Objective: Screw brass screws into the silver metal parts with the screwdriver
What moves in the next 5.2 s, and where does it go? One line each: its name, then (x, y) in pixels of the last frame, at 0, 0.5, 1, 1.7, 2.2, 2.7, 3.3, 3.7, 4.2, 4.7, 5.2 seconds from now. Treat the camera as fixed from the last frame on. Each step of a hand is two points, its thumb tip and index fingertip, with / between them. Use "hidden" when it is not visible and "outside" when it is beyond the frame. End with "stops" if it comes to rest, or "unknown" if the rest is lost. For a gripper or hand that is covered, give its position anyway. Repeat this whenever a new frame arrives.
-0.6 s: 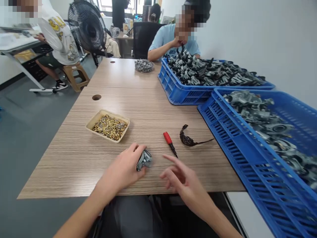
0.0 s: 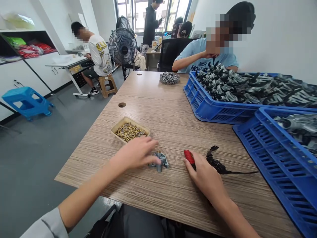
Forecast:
red-handled screwdriver: (193, 164) (198, 173) (197, 174) (196, 172) (193, 167) (211, 184) (199, 195) (197, 191) (196, 192) (196, 194) (193, 188)
small brass screw: hidden hidden (151, 164) (156, 163) hidden hidden (166, 164) (167, 165) (166, 165) stops
left hand: (157, 158)/(156, 147) (130, 134)/(133, 136) (150, 167)/(151, 165) (155, 167)/(155, 166) (138, 161)/(138, 162) (160, 164)/(158, 149) (160, 168)/(158, 149) stops
right hand: (186, 158)/(188, 152) (194, 155)/(195, 155) (197, 158)/(195, 153) (198, 158)/(198, 154) (201, 160)/(208, 163) (220, 195)/(205, 182) (212, 207)/(197, 202) (209, 204)/(196, 198) (210, 205)/(196, 202) (209, 204)/(196, 203) (203, 201)/(195, 191)

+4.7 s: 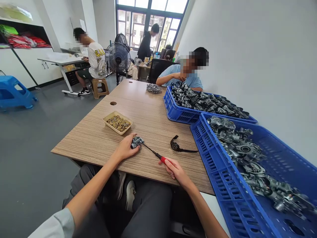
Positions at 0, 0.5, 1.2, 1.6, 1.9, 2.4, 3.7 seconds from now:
right hand: (164, 159)/(159, 164) (162, 160)/(160, 159) (162, 158)/(161, 156) (161, 158)/(160, 154) (162, 157)/(159, 161) (160, 161)/(160, 156) (164, 156)/(161, 156)

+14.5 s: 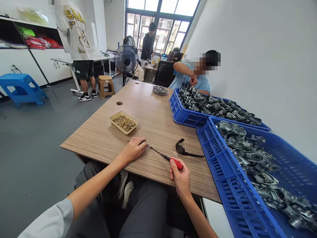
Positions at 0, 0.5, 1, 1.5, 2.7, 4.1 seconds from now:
left hand: (144, 146)/(146, 146) (144, 146)/(147, 146) (144, 145)/(147, 146) (144, 146)/(147, 146) (143, 146)/(147, 146) (143, 147)/(145, 139)

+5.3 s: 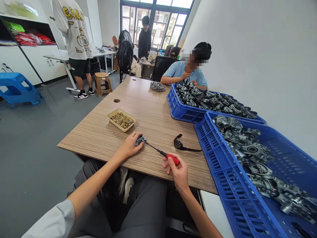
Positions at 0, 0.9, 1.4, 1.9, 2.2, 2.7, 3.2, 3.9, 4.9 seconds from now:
right hand: (169, 156)/(167, 155) (168, 157)/(167, 154) (169, 156)/(167, 154) (168, 157)/(166, 155) (167, 157)/(166, 156) (166, 158)/(168, 156) (167, 156)/(167, 161) (167, 157)/(168, 160) (167, 156)/(167, 163)

